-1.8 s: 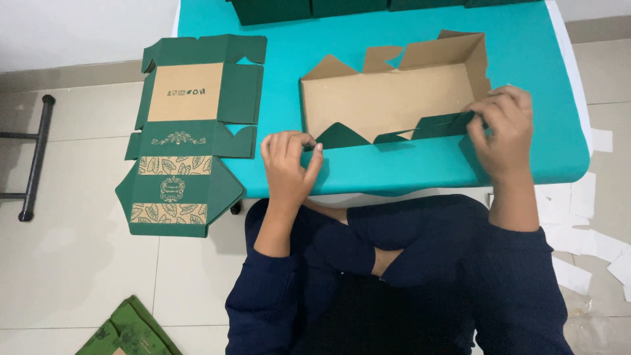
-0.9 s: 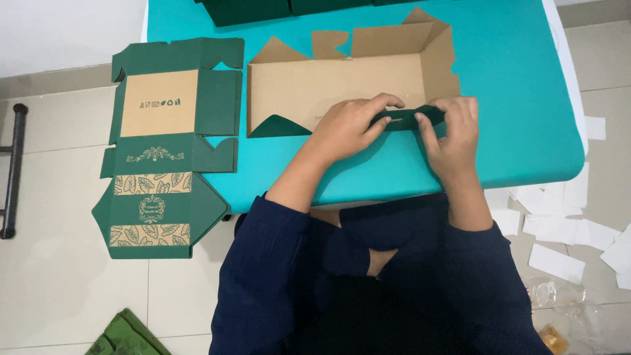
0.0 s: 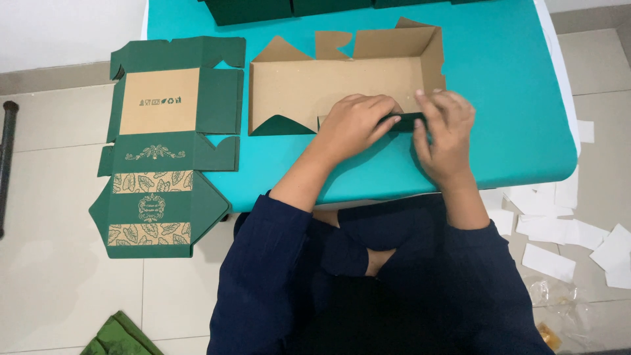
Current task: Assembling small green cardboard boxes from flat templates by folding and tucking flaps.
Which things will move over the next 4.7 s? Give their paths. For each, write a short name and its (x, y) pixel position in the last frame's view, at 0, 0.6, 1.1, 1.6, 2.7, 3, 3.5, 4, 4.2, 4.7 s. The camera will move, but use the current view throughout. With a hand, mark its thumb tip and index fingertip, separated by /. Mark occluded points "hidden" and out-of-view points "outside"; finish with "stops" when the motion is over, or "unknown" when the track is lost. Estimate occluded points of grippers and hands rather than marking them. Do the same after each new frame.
green cardboard box with leaf-print lid: (348, 82) (359, 77) (350, 79) (348, 76) (402, 85) (401, 81) (399, 86) (416, 72) stops
left hand: (396, 120)/(392, 114) (372, 118)/(376, 86) (345, 115)/(346, 102) (376, 110)/(381, 94) (373, 107)/(369, 110) (344, 90)/(351, 81) (398, 160)/(379, 135) (403, 167)/(393, 117) (384, 129)/(383, 115) (379, 124)/(379, 119)
right hand: (418, 117)/(413, 92) (414, 115)/(418, 104) (413, 110)/(417, 100) (408, 118)/(410, 107) (505, 103)/(474, 99) (460, 116)/(457, 103) (438, 122)/(429, 91) (427, 118)/(428, 115) (424, 115)/(425, 111) (422, 116)/(424, 110)

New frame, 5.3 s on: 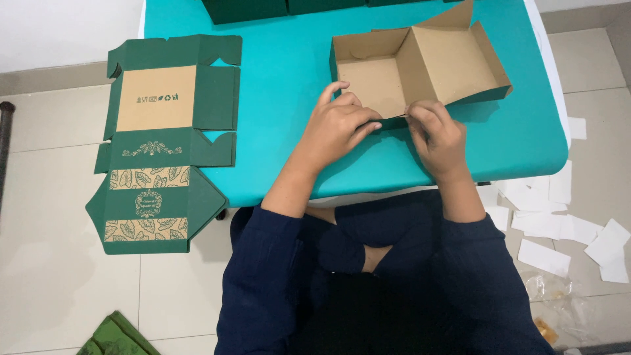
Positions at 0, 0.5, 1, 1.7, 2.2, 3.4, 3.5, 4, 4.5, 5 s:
green cardboard box with leaf-print lid: (416, 67) (416, 69) (417, 68) (415, 70) (413, 70) (402, 87) (405, 87) (409, 97) (409, 107) (407, 108)
left hand: (376, 123)/(376, 119) (376, 123)/(376, 118) (370, 116)/(359, 113) (370, 113)/(360, 111) (375, 118)/(367, 118) (345, 79)/(336, 54) (351, 85)/(344, 64) (346, 84)/(352, 59) stops
right hand: (407, 110)/(407, 110) (395, 119)/(388, 109) (396, 120)/(387, 108) (397, 122)/(391, 108) (399, 120)/(386, 110) (447, 97)/(466, 48) (444, 89)/(458, 38) (470, 81)/(473, 48) (458, 97)/(463, 68) (458, 104)/(462, 73)

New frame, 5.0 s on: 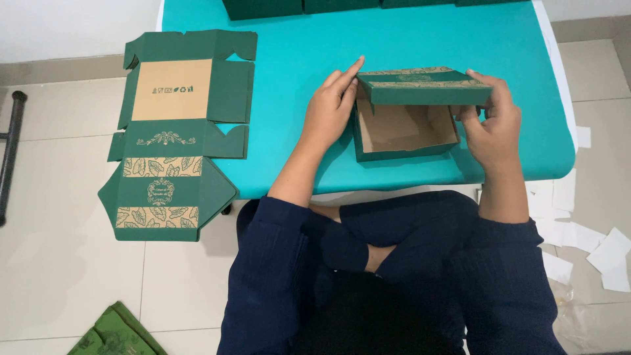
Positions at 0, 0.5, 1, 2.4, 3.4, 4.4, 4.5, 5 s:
green cardboard box with leaf-print lid: (414, 108) (412, 109) (411, 111) (412, 109) (414, 99) (426, 64) stops
left hand: (355, 84)/(364, 58) (354, 82)/(362, 56) (352, 82)/(360, 55) (351, 83)/(359, 54) (360, 71)/(370, 45) (375, 61)/(366, 38) (377, 62)/(368, 36) (380, 76)/(374, 35)
right hand: (465, 106)/(469, 75) (467, 110)/(470, 77) (462, 113)/(472, 77) (469, 106)/(472, 78) (466, 95)/(468, 70) (472, 48)/(466, 34) (474, 48)/(468, 36) (477, 46)/(469, 36)

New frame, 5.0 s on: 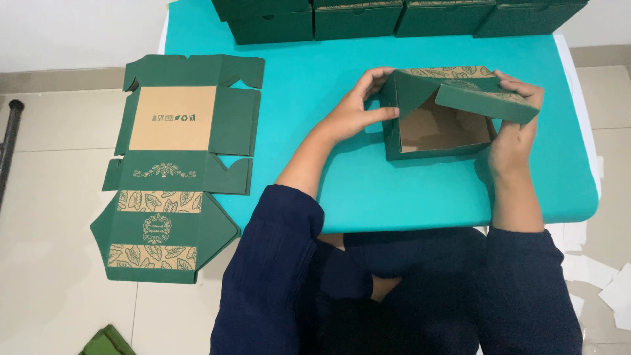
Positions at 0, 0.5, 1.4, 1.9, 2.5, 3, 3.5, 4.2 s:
green cardboard box with leaf-print lid: (449, 110) (446, 109) (442, 110) (441, 111) (438, 113) stops
left hand: (398, 115)/(393, 70) (398, 113)/(395, 64) (386, 110)/(408, 61) (389, 107)/(407, 80) (389, 95)/(394, 66) (377, 93)/(392, 68) (416, 142)/(398, 52) (401, 154)/(389, 61)
right hand: (515, 100)/(503, 85) (509, 105)/(498, 87) (505, 111)/(492, 85) (516, 125)/(484, 93) (519, 126)/(481, 100) (515, 124)/(477, 107) (497, 137)/(481, 96) (474, 143)/(480, 87)

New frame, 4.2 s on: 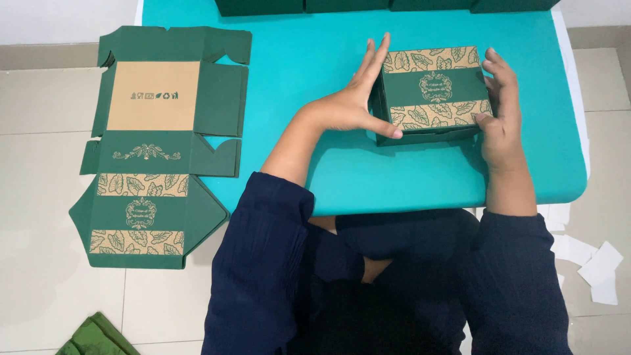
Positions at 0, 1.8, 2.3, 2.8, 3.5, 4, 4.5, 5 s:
flat green cardboard box template: (151, 144) (151, 144) (151, 144) (151, 144) (151, 144) (181, 169) (94, 32) (448, 39)
left hand: (397, 136)/(386, 37) (350, 168)/(325, 128) (342, 175)/(325, 134) (339, 168)/(324, 133) (339, 174)/(325, 141) (339, 165)/(328, 139) (330, 160)/(328, 144) (260, 145)/(250, 116)

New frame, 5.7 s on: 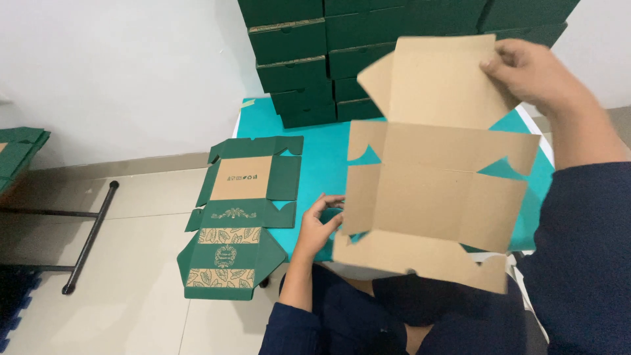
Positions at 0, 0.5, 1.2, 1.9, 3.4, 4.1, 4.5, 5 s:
flat green cardboard box template: (434, 163) (440, 194) (430, 172) (430, 174) (442, 182) (435, 172) (432, 170) (438, 173)
left hand: (342, 217)/(344, 198) (358, 210)/(347, 185) (350, 197)/(344, 188) (363, 193)/(341, 179) (405, 244)/(402, 232) (396, 205)/(382, 177) (438, 239)/(427, 202) (439, 248)/(429, 209)
right hand: (488, 68)/(496, 52) (435, 273)/(416, 215) (438, 215)/(427, 197) (437, 211)/(431, 194) (486, 243)/(469, 229) (469, 169)/(463, 154) (452, 173)/(448, 160) (474, 210)/(471, 203)

